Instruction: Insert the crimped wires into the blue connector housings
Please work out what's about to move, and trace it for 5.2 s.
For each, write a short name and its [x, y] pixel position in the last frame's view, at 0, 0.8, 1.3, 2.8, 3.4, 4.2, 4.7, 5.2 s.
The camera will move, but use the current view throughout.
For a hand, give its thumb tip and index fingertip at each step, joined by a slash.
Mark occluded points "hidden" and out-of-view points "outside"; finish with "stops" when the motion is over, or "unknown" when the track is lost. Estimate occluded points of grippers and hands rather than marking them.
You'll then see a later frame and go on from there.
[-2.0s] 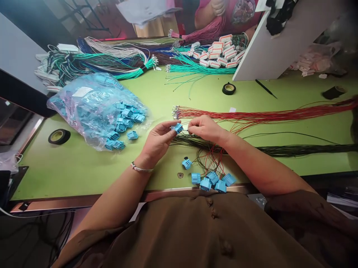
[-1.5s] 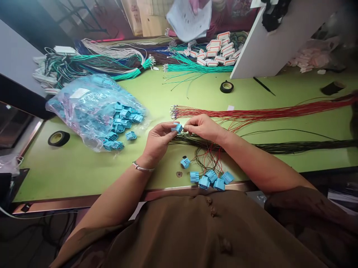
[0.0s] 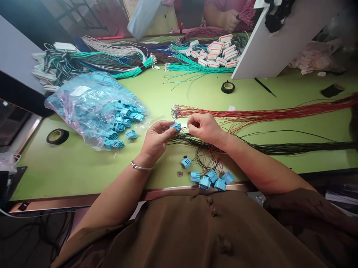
blue connector housing: [131, 135] [131, 135] [131, 135] [144, 126] [170, 128] [172, 130] stops
left hand: [177, 129]/[173, 123] [182, 134]/[178, 128] [210, 199]/[225, 189] [144, 115]/[148, 117] [168, 129]/[169, 122] [171, 131]/[171, 125] [176, 134]/[174, 127] [175, 133]/[174, 127]
right hand: [190, 128]/[190, 129] [187, 132]/[187, 134] [188, 128]/[187, 128] [166, 146]/[167, 147] [184, 129]/[184, 131] [185, 131]/[185, 134] [183, 132]/[183, 135] [181, 134]/[183, 136]

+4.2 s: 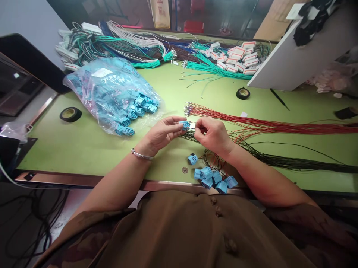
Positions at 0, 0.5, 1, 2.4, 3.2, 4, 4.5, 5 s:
left hand: [185, 126]/[185, 120] [190, 129]/[187, 123] [190, 129]/[188, 123] [185, 127]/[184, 120] [191, 128]/[189, 123] [160, 117]/[161, 119] [144, 119]/[140, 118] [150, 108]/[153, 102]
right hand: [197, 129]/[196, 131] [195, 129]/[195, 132] [193, 131]/[194, 133] [198, 127]/[198, 130] [197, 131]/[195, 133] [184, 136]/[184, 137] [189, 132]/[188, 135] [188, 134]/[190, 134]

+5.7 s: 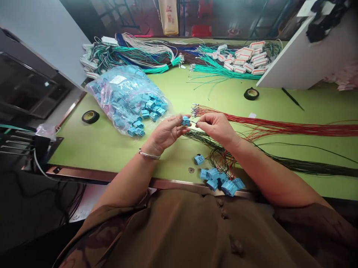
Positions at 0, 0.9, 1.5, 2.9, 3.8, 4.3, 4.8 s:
blue connector housing: [186, 121] [191, 126] [192, 125] [204, 136] [205, 135] [208, 131] [207, 126]
black crimped wire: [194, 123] [196, 130] [197, 128] hidden hidden hidden hidden
left hand: [184, 115]/[189, 116] [193, 121]/[193, 121] [193, 121]/[191, 120] [199, 140]/[201, 138] [198, 135]/[200, 132] [200, 134]/[203, 131] [197, 127]/[201, 124]
right hand: [198, 125]/[197, 129] [200, 131]/[202, 136] [199, 131]/[198, 131] [218, 118]/[219, 116] [215, 119]/[215, 117] [211, 121]/[211, 119] unknown

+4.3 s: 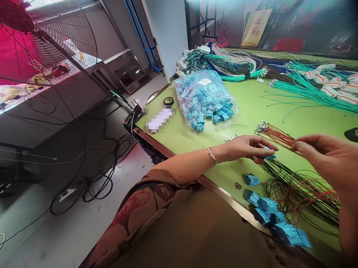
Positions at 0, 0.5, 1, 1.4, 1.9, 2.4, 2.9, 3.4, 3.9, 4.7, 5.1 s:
blue connector housing: [269, 154] [270, 148] [262, 142] [262, 145] [263, 147] [265, 152] [325, 252] stops
blue connector housing: hidden hidden hidden hidden hidden hidden hidden hidden [254, 132] [263, 142] [265, 145]
red crimped wire: [290, 147] [285, 148] [280, 150] [278, 151] [280, 153] [278, 157] hidden hidden hidden hidden hidden
black crimped wire: hidden hidden hidden hidden hidden hidden hidden [252, 144] [261, 142] [274, 151] [271, 152]
left hand: [278, 155]/[277, 152] [275, 146]/[276, 144] [274, 143]/[274, 136] [277, 148]/[275, 140] [277, 150]/[275, 142] [285, 159]/[281, 150] [243, 126]/[246, 127] [222, 121]/[223, 118] [261, 125]/[258, 127] [267, 135]/[269, 137] [271, 139]/[271, 140]

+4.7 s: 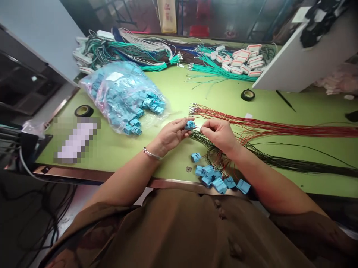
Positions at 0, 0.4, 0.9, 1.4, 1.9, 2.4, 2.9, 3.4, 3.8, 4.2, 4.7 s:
blue connector housing: [190, 125] [191, 127] [194, 131] [195, 134] [190, 141] [191, 127] [192, 128] [194, 130] [195, 131] [196, 132] [207, 149]
red crimped wire: hidden hidden hidden hidden [196, 113] [199, 125] [200, 130] [200, 133] [201, 134] [202, 138] hidden
left hand: [189, 118]/[194, 119] [192, 120]/[195, 121] [197, 126]/[196, 124] [199, 129]/[197, 128] [196, 137]/[194, 138] [192, 123]/[193, 121] [193, 124]/[194, 122] [195, 124]/[196, 124] [197, 125]/[197, 126] [199, 127]/[198, 127] [215, 208]/[232, 210]
right hand: [202, 129]/[202, 133] [202, 132]/[202, 136] [199, 133]/[201, 139] [201, 136]/[201, 142] [199, 118]/[197, 119] [204, 122]/[203, 125] [206, 129]/[204, 132] [203, 131]/[201, 134] [204, 134]/[202, 136] [203, 135]/[202, 137] [202, 132]/[198, 134]

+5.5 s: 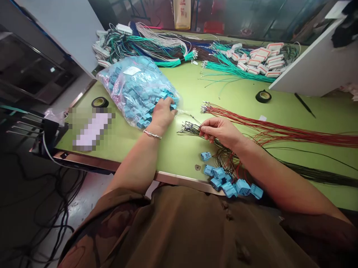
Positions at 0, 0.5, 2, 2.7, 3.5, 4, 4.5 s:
blue connector housing: [173, 106] [205, 123] [207, 126] [201, 134] [203, 135] [202, 133] [204, 123]
black crimped wire: [196, 121] [212, 126] [212, 129] hidden hidden hidden hidden
left hand: [175, 112]/[175, 105] [203, 122]/[207, 116] [206, 126]/[208, 120] [205, 136]/[206, 131] [206, 139]/[209, 133] [206, 134]/[208, 130] [204, 123]/[206, 117]
right hand: [198, 131]/[200, 132] [216, 126]/[214, 130] [214, 130]/[211, 131] [215, 126]/[213, 128] [215, 114]/[215, 113] [220, 113]/[220, 113] [223, 117]/[220, 118]

